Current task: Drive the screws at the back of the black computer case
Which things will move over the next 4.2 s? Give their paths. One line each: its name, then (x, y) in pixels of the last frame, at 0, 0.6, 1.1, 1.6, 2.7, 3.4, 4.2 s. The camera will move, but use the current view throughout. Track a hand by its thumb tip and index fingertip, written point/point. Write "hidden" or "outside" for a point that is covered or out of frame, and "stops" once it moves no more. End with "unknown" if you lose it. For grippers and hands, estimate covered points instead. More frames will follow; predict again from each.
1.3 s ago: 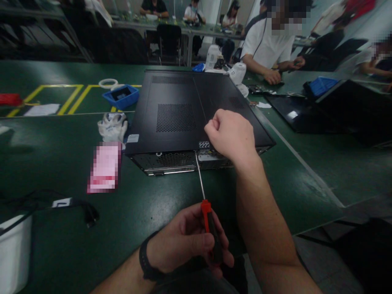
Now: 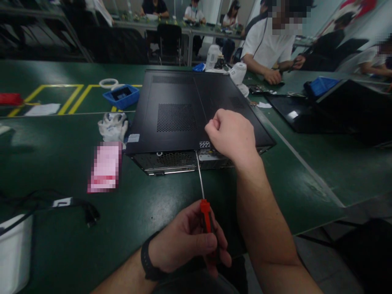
left hand: (212, 239)/(213, 225) (216, 244)/(215, 225) (215, 243)/(214, 226) (216, 241)/(219, 226) (217, 243)/(225, 225) (217, 245)/(227, 224) (216, 243)/(220, 229)

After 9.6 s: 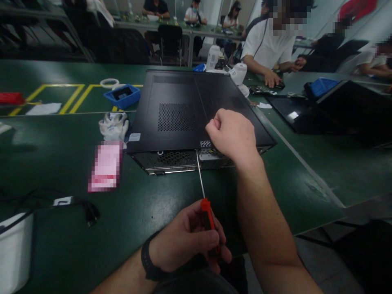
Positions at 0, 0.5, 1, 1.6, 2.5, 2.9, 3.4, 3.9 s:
left hand: (217, 238)/(218, 225) (218, 235)/(222, 226) (217, 231)/(224, 226) (215, 231)/(220, 223) (214, 226)/(220, 223) (215, 229)/(218, 225) (217, 233)/(219, 224) (215, 226)/(221, 223)

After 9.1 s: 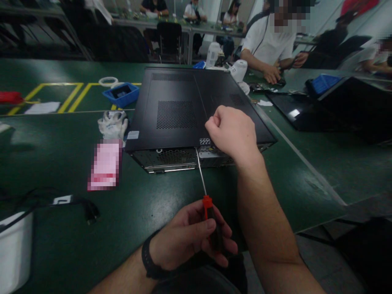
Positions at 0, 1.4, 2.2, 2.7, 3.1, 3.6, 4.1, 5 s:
red and black screwdriver: (208, 205) (207, 204) (206, 205) (207, 208) (215, 202) (230, 210) (226, 204) (210, 203)
left hand: (214, 221)/(222, 219) (215, 223)/(224, 220) (216, 227)/(218, 224) (221, 234)/(221, 230) (221, 216)/(215, 212) (206, 194)/(211, 190) (217, 205)/(219, 195) (223, 225)/(224, 220)

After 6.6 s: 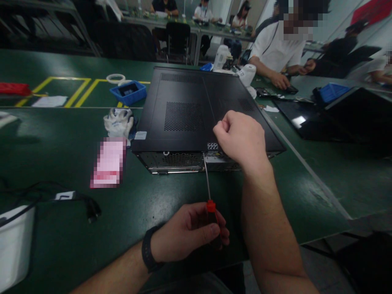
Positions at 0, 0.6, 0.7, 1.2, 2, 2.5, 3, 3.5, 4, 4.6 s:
left hand: (222, 229)/(225, 226) (217, 229)/(225, 229) (215, 231)/(228, 230) (214, 232)/(219, 229) (216, 234)/(227, 231) (213, 230)/(226, 230) (213, 232)/(225, 232) (213, 228)/(225, 228) stops

